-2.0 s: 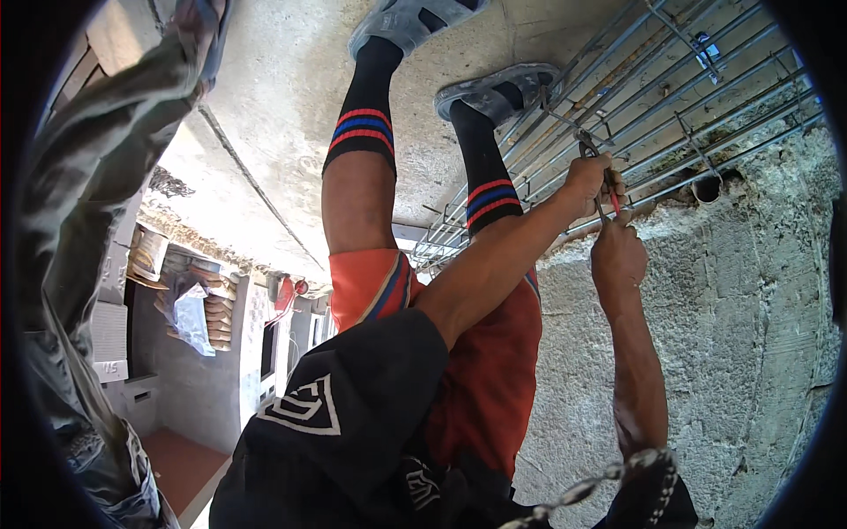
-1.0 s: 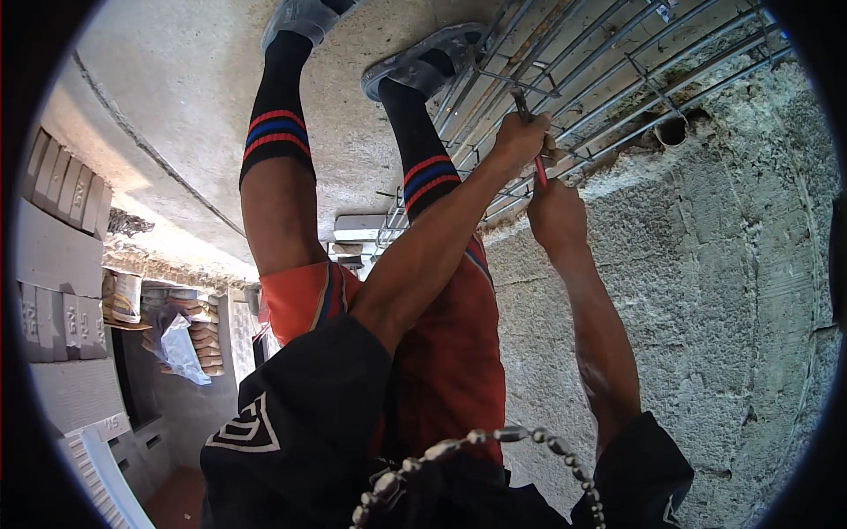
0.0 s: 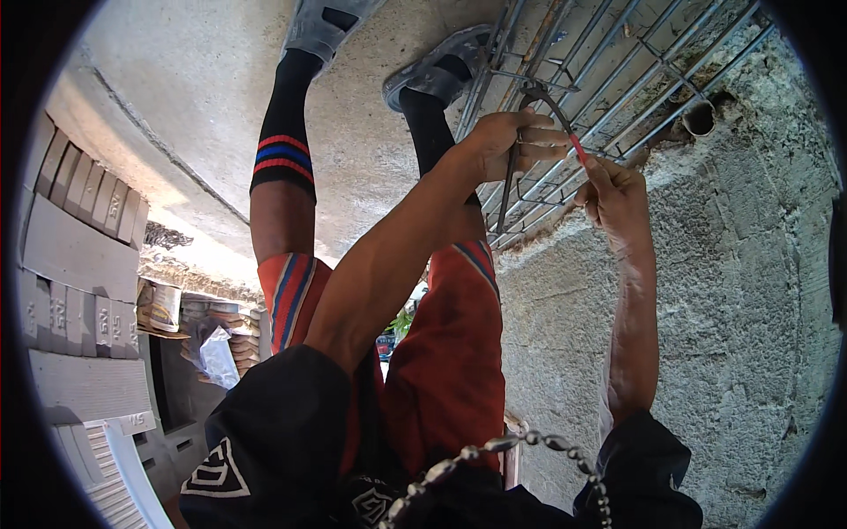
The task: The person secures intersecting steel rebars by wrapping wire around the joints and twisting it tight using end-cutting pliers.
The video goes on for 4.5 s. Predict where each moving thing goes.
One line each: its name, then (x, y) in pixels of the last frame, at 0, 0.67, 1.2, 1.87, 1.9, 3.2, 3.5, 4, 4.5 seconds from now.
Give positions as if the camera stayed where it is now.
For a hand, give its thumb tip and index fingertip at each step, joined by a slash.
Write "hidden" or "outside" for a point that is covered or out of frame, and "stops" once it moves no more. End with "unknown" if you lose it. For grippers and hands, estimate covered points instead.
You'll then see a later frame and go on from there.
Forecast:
end-cutting pliers with one red handle: (540, 136) (552, 136) (564, 138) (573, 135) (574, 135) (570, 137) (568, 139) (578, 136) (565, 149)
left hand: (527, 112)/(549, 125) (540, 114)/(562, 127) (558, 84)/(577, 108) (571, 91)/(583, 118) (570, 92)/(583, 118) (567, 103)/(596, 114) (563, 107)/(594, 121) (574, 109)/(600, 135) (572, 109)/(583, 130)
right hand: (588, 158)/(574, 164) (599, 160)/(587, 156) (595, 150)/(587, 164) (579, 190)/(619, 168) (579, 191)/(617, 170) (562, 207)/(617, 134) (559, 208)/(612, 131) (585, 182)/(619, 161) (568, 179)/(563, 196)

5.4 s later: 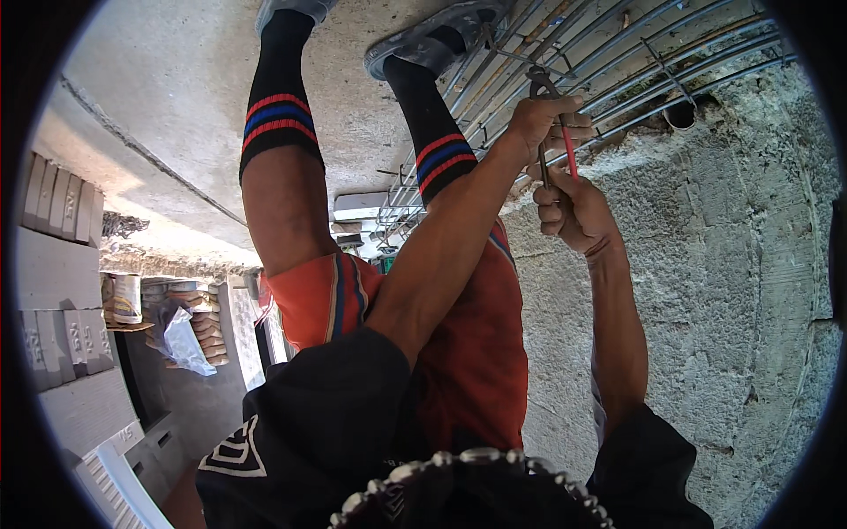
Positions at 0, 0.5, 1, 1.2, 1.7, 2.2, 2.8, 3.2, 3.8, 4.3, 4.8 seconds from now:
end-cutting pliers with one red handle: (552, 132) (552, 122) (556, 169) (573, 197) (499, 136) outside hidden hidden hidden hidden hidden
short piece of tie wire: hidden hidden hidden (544, 108) (484, 44) outside (514, 243) (528, 455) hidden hidden hidden
left hand: (573, 96)/(574, 110) (566, 94)/(568, 108) (566, 115)/(555, 134) (550, 107)/(533, 143) (471, 22)/(465, 72) outside/(283, 27) (501, 202)/(406, 306) (522, 483)/(521, 482) unknown
right hand: (557, 164)/(534, 172) (555, 161)/(573, 158) (557, 184)/(516, 194) (563, 220)/(525, 214) (510, 174)/(463, 163) outside (488, 299)/(590, 263) (555, 456)/(496, 465) unknown

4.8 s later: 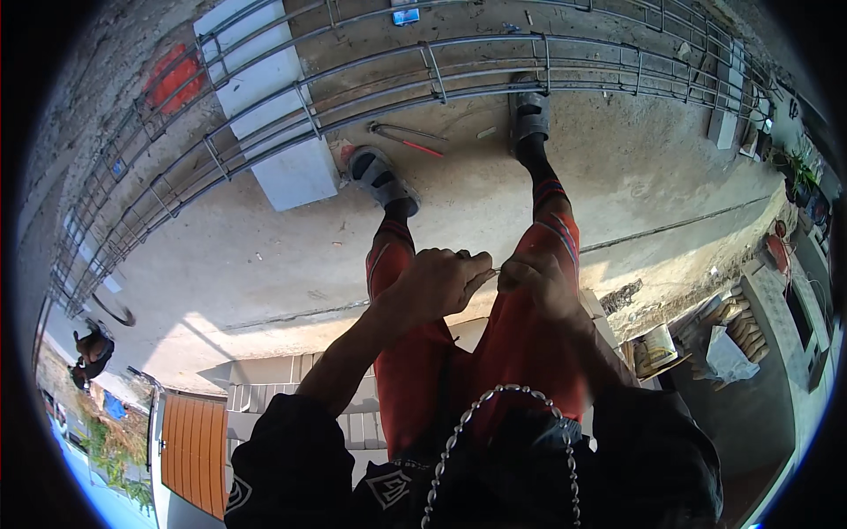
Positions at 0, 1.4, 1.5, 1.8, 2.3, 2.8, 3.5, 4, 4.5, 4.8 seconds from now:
end-cutting pliers with one red handle: (408, 138) (415, 138) (429, 139) (472, 125) (469, 109) (460, 110) (448, 121) (502, 106) (460, 46) (456, 63)
short piece of tie wire: (496, 270) (401, 70) (403, 69) hidden hidden hidden hidden hidden (377, 23) (373, 28)
left hand: (486, 273)/(473, 270) (421, 72)/(397, 64) (429, 73)/(402, 65) (442, 66)/(403, 70) (435, 66)/(411, 72) (434, 67)/(413, 71) (433, 66)/(410, 72) (405, 46)/(390, 46) (377, 30)/(362, 43) (378, 30)/(361, 43)
right hand: (513, 263)/(502, 279) (434, 157)/(429, 137) (448, 167)/(438, 150) (457, 148)/(447, 140) (479, 124)/(451, 125) (462, 124)/(439, 143) (458, 131)/(441, 157) (512, 128)/(496, 117) (479, 64)/(485, 79) (474, 77)/(480, 93)

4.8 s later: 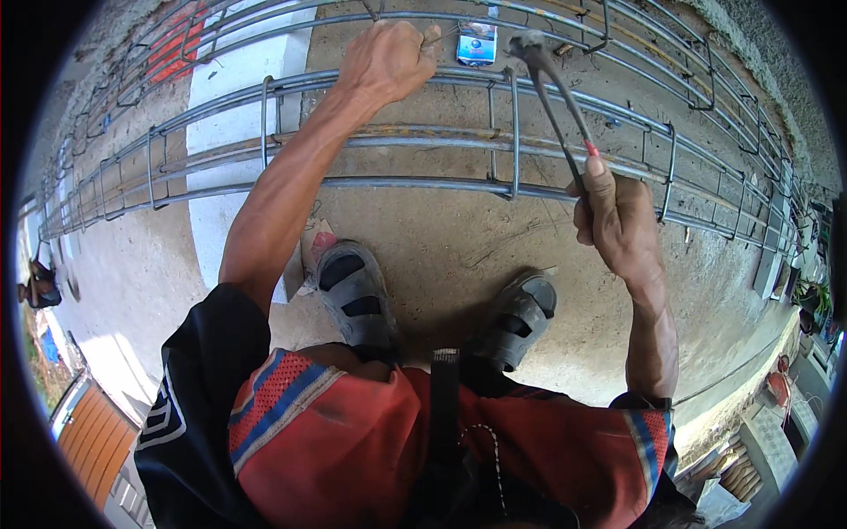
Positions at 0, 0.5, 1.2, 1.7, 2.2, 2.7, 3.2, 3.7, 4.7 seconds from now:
end-cutting pliers with one red handle: (566, 122) (548, 140) (515, 175) (540, 230) (505, 249) (474, 236) (526, 254) (545, 245) (545, 245)
short piece of tie wire: (431, 41) (422, 38) (411, 27) (393, 29) (421, 85) (447, 146) (470, 204) (462, 275) (548, 171)
left hand: (439, 46)/(403, 63) (427, 45)/(398, 57) (429, 28)/(392, 48) (417, 29)/(393, 45) (499, 186)/(444, 183) (503, 176)/(447, 180) (488, 206)/(458, 190) (472, 277)/(459, 276) (472, 226)/(463, 178)
right hand: (593, 159)/(580, 200) (585, 166)/(578, 221) (556, 214)/(538, 265) (562, 273)/(524, 291) (510, 271)/(483, 299) (486, 262)/(466, 297) (534, 293)/(550, 294) (487, 300)/(480, 266) (584, 185)/(580, 175)

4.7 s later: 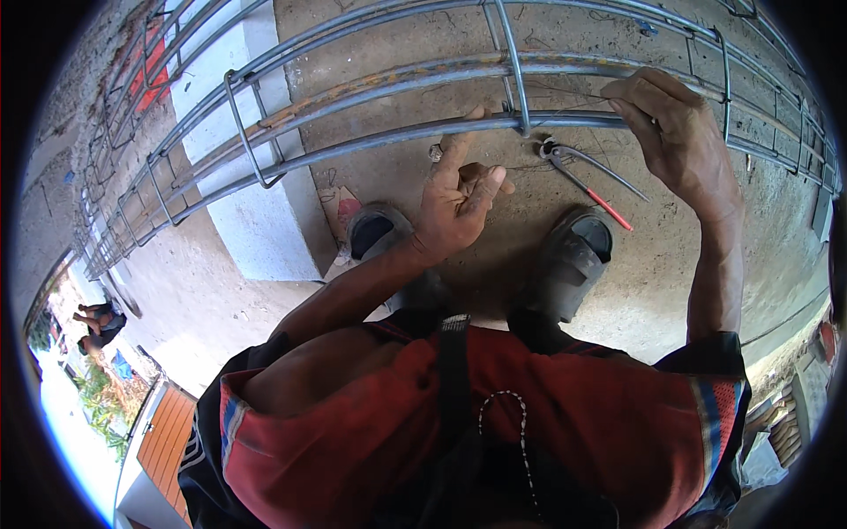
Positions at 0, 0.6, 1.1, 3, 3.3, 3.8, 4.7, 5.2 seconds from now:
short piece of tie wire: (576, 93) (547, 89) (512, 116) (518, 144) (514, 151) (508, 152) (525, 145) (535, 138)
left hand: (497, 172)/(476, 116) (491, 165)/(468, 107) (471, 164)/(439, 113) (509, 153)/(518, 161) (511, 160)/(518, 173) (498, 192)/(515, 166) (504, 151)/(516, 143) (530, 151)/(537, 159)
right hand: (625, 107)/(619, 94) (600, 109)/(600, 99) (574, 143)/(561, 115) (535, 160)/(545, 142) (520, 167)/(532, 151) (510, 169)/(521, 150) (538, 145)/(547, 172) (545, 155)/(548, 171)

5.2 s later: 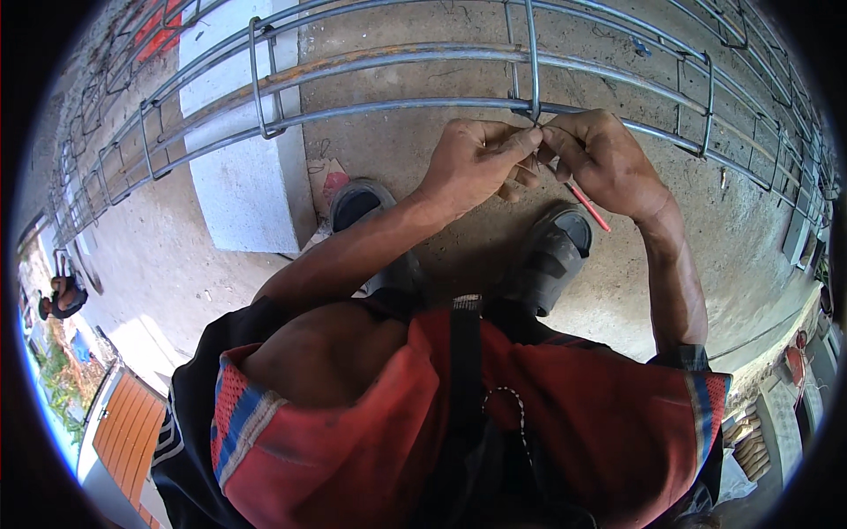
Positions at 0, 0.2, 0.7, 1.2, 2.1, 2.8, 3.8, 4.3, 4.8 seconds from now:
end-cutting pliers with one red handle: (574, 186) (574, 186) (574, 186) (574, 186) (574, 186) (574, 180) (599, 195) (568, 192) (567, 190)
left hand: (535, 134)/(538, 147) (547, 137)/(543, 165) (531, 119)/(538, 157) (533, 118)/(534, 151) (505, 107)/(531, 133) (510, 115)/(538, 141) (581, 174)/(593, 163) (556, 166)/(572, 168) (551, 161)/(572, 162)
right hand: (549, 140)/(548, 157) (561, 138)/(565, 143) (565, 148)/(570, 152) (529, 152)/(523, 156) (514, 150)/(493, 158) (575, 192)/(587, 176) (606, 216)/(612, 226) (596, 187)/(596, 216) (591, 187)/(593, 219)

